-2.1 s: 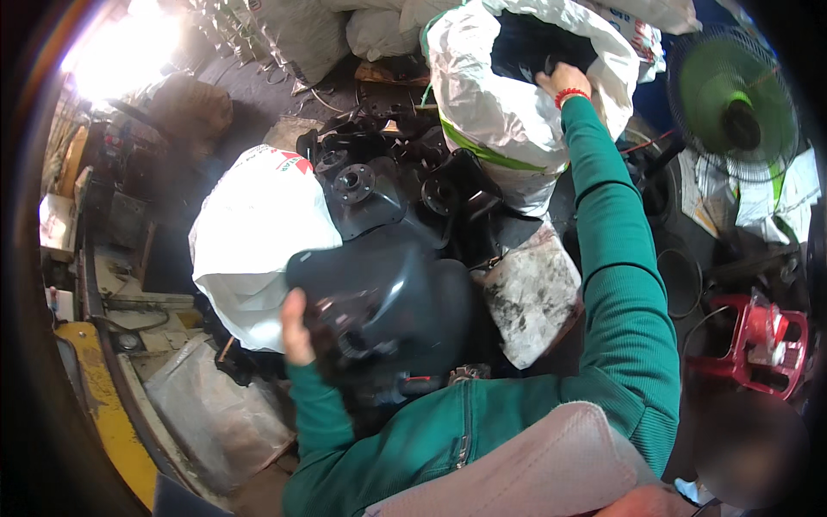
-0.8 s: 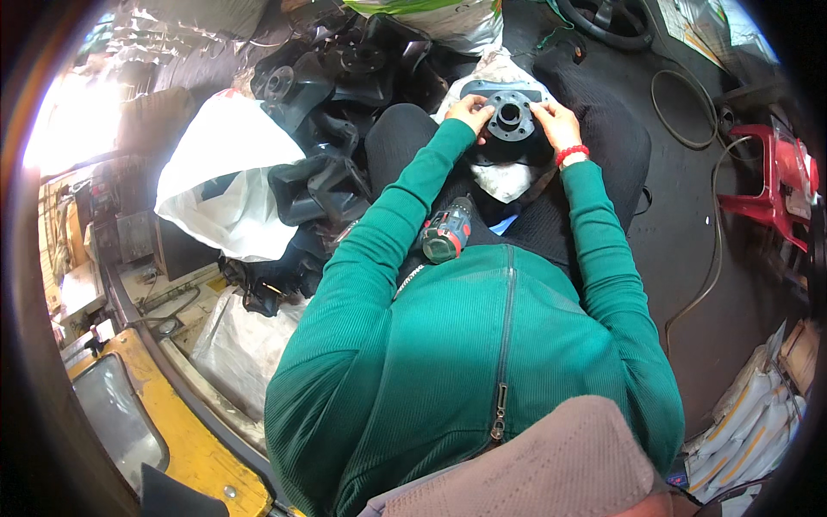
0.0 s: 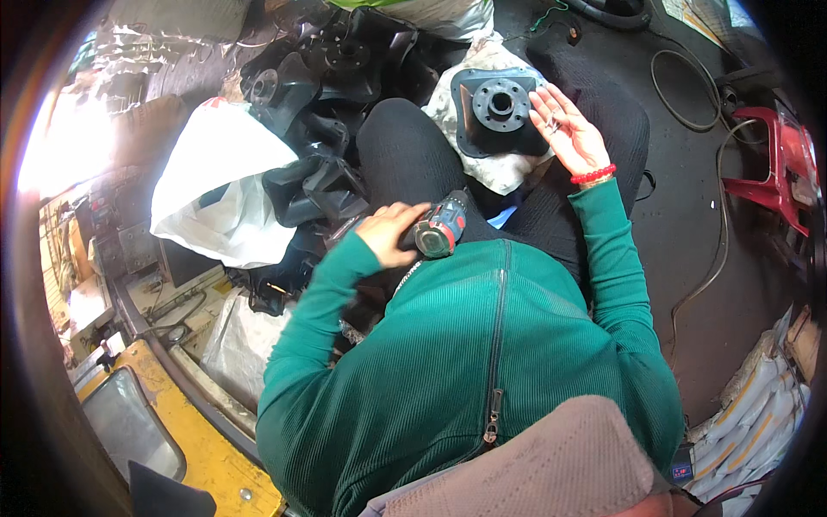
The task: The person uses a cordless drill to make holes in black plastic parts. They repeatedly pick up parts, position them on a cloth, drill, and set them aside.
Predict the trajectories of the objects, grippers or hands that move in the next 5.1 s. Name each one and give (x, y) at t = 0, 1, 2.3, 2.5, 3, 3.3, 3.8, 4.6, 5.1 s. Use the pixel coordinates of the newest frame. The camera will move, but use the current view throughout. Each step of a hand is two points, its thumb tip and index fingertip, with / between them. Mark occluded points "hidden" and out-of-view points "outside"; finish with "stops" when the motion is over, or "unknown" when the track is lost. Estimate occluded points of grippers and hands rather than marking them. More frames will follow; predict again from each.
blue and red cordless drill: (435, 229) (409, 160) (392, 105) (392, 99) (385, 89) (386, 89) (392, 87) (393, 74) (398, 75)
black plastic horn body: (498, 116) (498, 116) (498, 106) (501, 103) (504, 105) stops
left hand: (410, 252)/(426, 204) (428, 202)/(421, 173) (427, 126)/(413, 91) (425, 123)/(415, 83) (424, 116)/(417, 76) (429, 117)/(413, 85) (426, 117)/(415, 85) (428, 99)/(417, 71) (418, 102)/(420, 70)
right hand: (557, 114)/(547, 88) (525, 156)/(495, 115) (510, 95)/(509, 100) (508, 88)/(508, 95) (508, 86)/(508, 94) (506, 87)/(506, 96) (513, 86)/(511, 94) (501, 85)/(503, 95) (500, 89)/(504, 98)

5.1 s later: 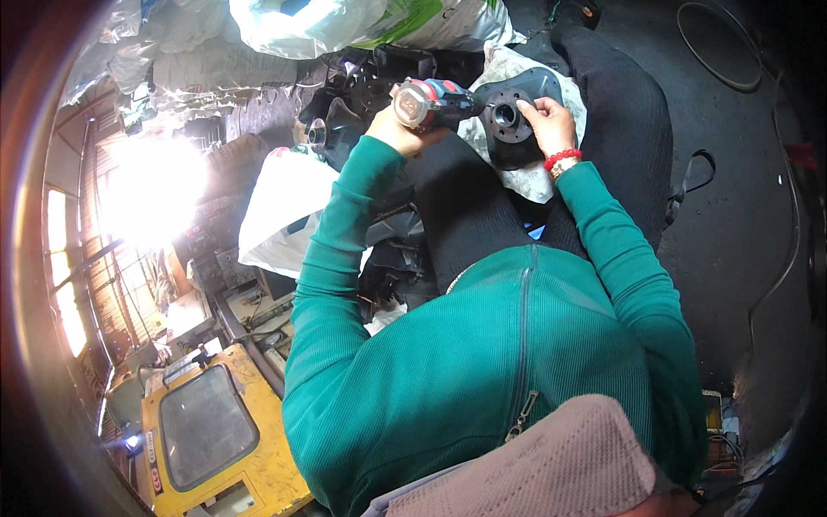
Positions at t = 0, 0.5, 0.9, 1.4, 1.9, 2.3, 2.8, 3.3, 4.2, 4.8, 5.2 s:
blue and red cordless drill: (433, 103) (450, 103) (458, 100) (446, 95) (430, 155) (460, 200) (457, 194) (437, 195) (430, 168) (447, 144) (461, 152)
left hand: (436, 136)/(432, 105) (454, 133)/(446, 108) (461, 127)/(454, 106) (464, 128)/(451, 103) (456, 193)/(442, 155) (474, 234)/(468, 194) (468, 230)/(465, 192) (452, 231)/(447, 193) (441, 203)/(432, 169) (454, 174)/(446, 149) (455, 172)/(452, 146)
right hand: (518, 102)/(528, 108) (526, 112)/(538, 118) (528, 110)/(540, 117) (529, 101)/(534, 94) (568, 123)/(563, 102) (558, 147)/(551, 127) (555, 133)/(515, 148) (540, 164)/(527, 163) (553, 124)/(557, 127) (532, 115)/(535, 115) (533, 122)/(536, 124)

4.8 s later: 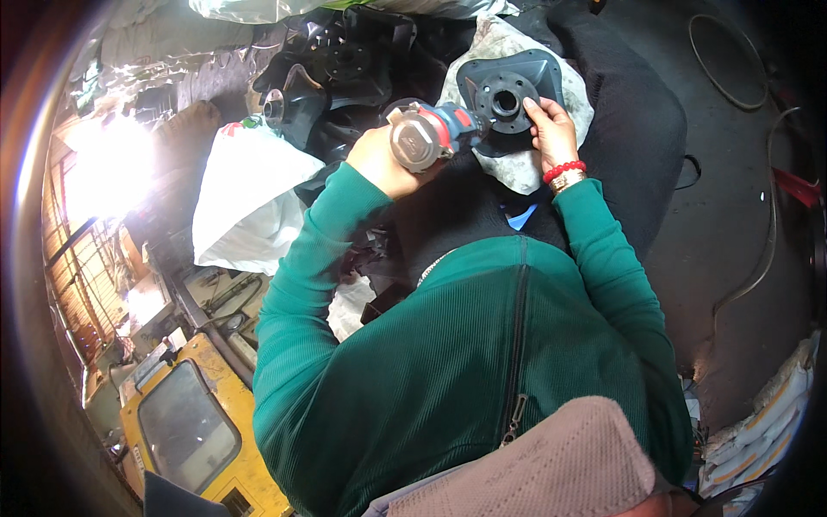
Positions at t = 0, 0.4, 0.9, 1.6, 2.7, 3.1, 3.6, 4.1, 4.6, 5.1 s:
blue and red cordless drill: (430, 133) (444, 147) (433, 143) (451, 180) (431, 146) (456, 127) (467, 136) (482, 128) (457, 254) (447, 232)
black plastic horn body: (509, 98) (510, 99) (509, 96) (516, 108) (516, 108) (510, 90) (501, 88) (506, 93) (501, 102) (549, 62)
black round flange with holes: (507, 102) (506, 108) (505, 99) (507, 105) (507, 105) (505, 102) (501, 106) (505, 106) (500, 84) (539, 37)
left hand: (438, 169)/(428, 137) (438, 167)/(435, 135) (439, 182)/(435, 146) (464, 234)/(465, 190) (441, 193)/(447, 151) (461, 167)/(456, 131) (458, 153)/(466, 114) (470, 151)/(466, 121) (461, 263)/(466, 229) (360, 292)/(348, 276)
right hand: (524, 101)/(526, 100) (525, 109)/(527, 111) (538, 103)/(541, 96) (551, 163)/(569, 105) (574, 61)/(577, 36) (511, 83)/(514, 78) (507, 89)/(508, 85) (512, 85)/(511, 82) (523, 65)/(522, 60) (555, 20)/(553, 20)

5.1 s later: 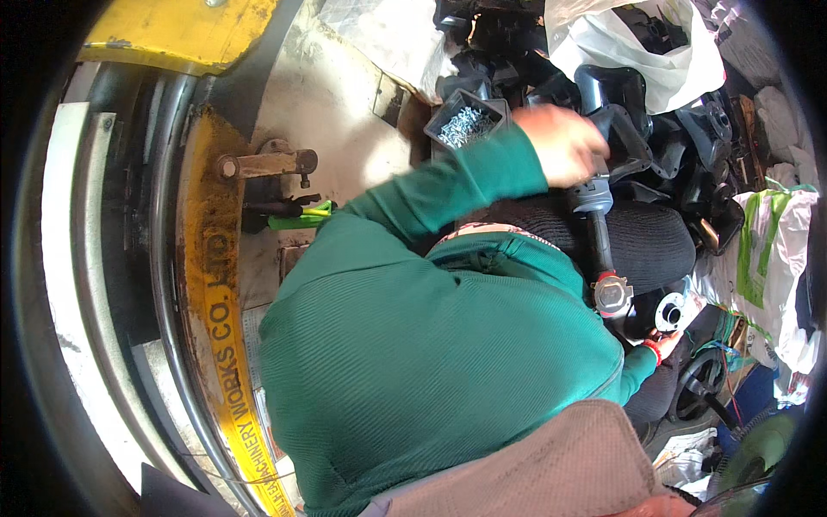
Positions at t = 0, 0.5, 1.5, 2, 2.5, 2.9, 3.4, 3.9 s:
blue and red cordless drill: (600, 248) (600, 248) (600, 248) (600, 248) (601, 246) (681, 247) (682, 270) (673, 276)
handful of small silver screws: (463, 127) (472, 124) (603, 162) (687, 330) (657, 345) (660, 352) (665, 358) (663, 359)
left hand: (588, 166)/(601, 151) (466, 147)/(480, 119) (589, 137)/(596, 140) (683, 296)/(689, 299) (591, 231)/(625, 248) (664, 265)/(671, 264) (668, 293)/(681, 286) (665, 297)/(690, 309)
right hand: (680, 332)/(677, 326) (682, 327)/(677, 321) (687, 232)/(664, 199) (677, 312)/(677, 298) (657, 334)/(659, 327) (660, 340)/(663, 330) (662, 340)/(664, 331) (661, 333)/(662, 326)

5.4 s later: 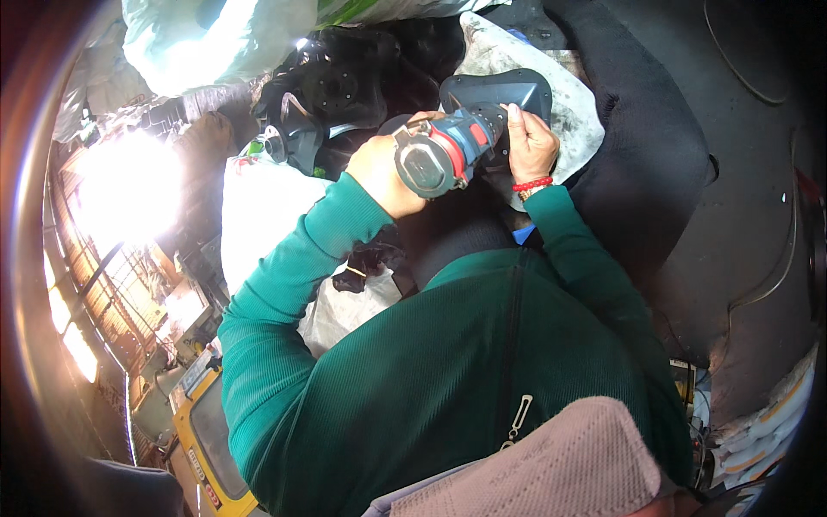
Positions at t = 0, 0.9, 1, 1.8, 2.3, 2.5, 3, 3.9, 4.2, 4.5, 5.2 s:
blue and red cordless drill: (446, 149) (466, 230) stops
black plastic horn body: (498, 106) (468, 107) (439, 124) (367, 212) hidden hidden hidden hidden hidden hidden hidden
black round flange with holes: (492, 129) (482, 120) (451, 139) (378, 208) hidden hidden hidden hidden hidden hidden hidden
black plastic horn body: hidden hidden hidden hidden hidden hidden (265, 322) (384, 219) (384, 219) (384, 219) (470, 195)
left hand: (435, 176)/(442, 124) (422, 248)/(395, 201) (420, 237)/(383, 185) (295, 209)/(301, 205) (288, 170)/(285, 171) (282, 177)/(279, 177) (274, 288)/(266, 261) outside unknown
right hand: (512, 109)/(507, 108) (504, 114)/(505, 121) (494, 122)/(491, 125) (546, 105)/(533, 83) (632, 126)/(621, 106) (633, 140)/(617, 124) (625, 136)/(600, 116) (638, 165)/(604, 145) (599, 169)/(556, 145) (611, 162)/(599, 126) (583, 179)/(568, 152)

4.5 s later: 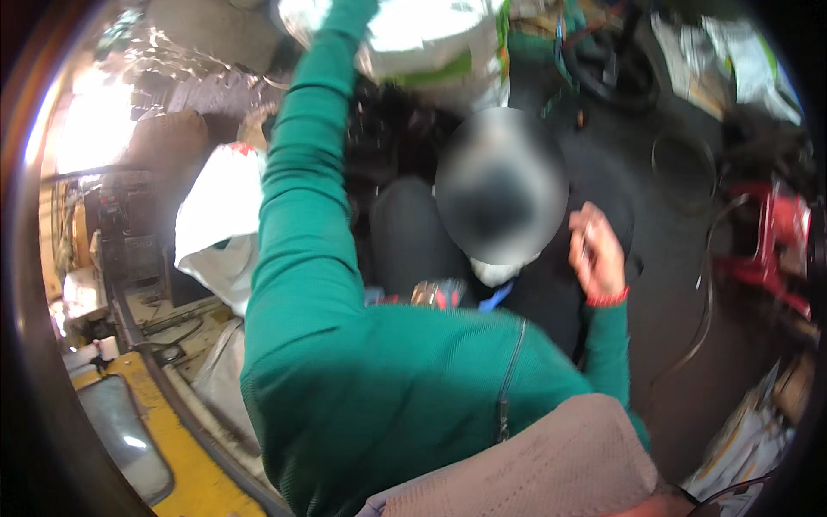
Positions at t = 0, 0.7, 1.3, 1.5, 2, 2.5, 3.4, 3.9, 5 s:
blue and red cordless drill: (439, 296) (439, 296) (410, 262) (405, 256) (409, 267) (411, 281) (403, 219) (408, 202) (413, 186)
black plastic horn body: (494, 207) (497, 235) (490, 224) (490, 224) (490, 224) (490, 224) (494, 217) (490, 215) (492, 210)
black round flange with holes: hidden (492, 216) (493, 215) (493, 215) (493, 215) (493, 215) (492, 207) (483, 206) (484, 200)
handful of small silver screws: hidden hidden (539, 264) (522, 264) (515, 265) (509, 267) hidden hidden hidden
left hand: outside (477, 232)/(474, 201) (412, 312)/(410, 288) (408, 317)/(406, 290) (419, 319)/(411, 281) (423, 319)/(423, 282) (423, 264)/(405, 223) (425, 244)/(416, 205) (430, 227)/(434, 188)
right hand: (592, 230)/(583, 210) (566, 246)/(554, 230) (538, 245)/(531, 236) (528, 242)/(519, 240) (517, 241)/(508, 239) (505, 238)/(495, 243) (507, 192)/(509, 197) (497, 188)/(498, 197) (494, 182)/(497, 186)

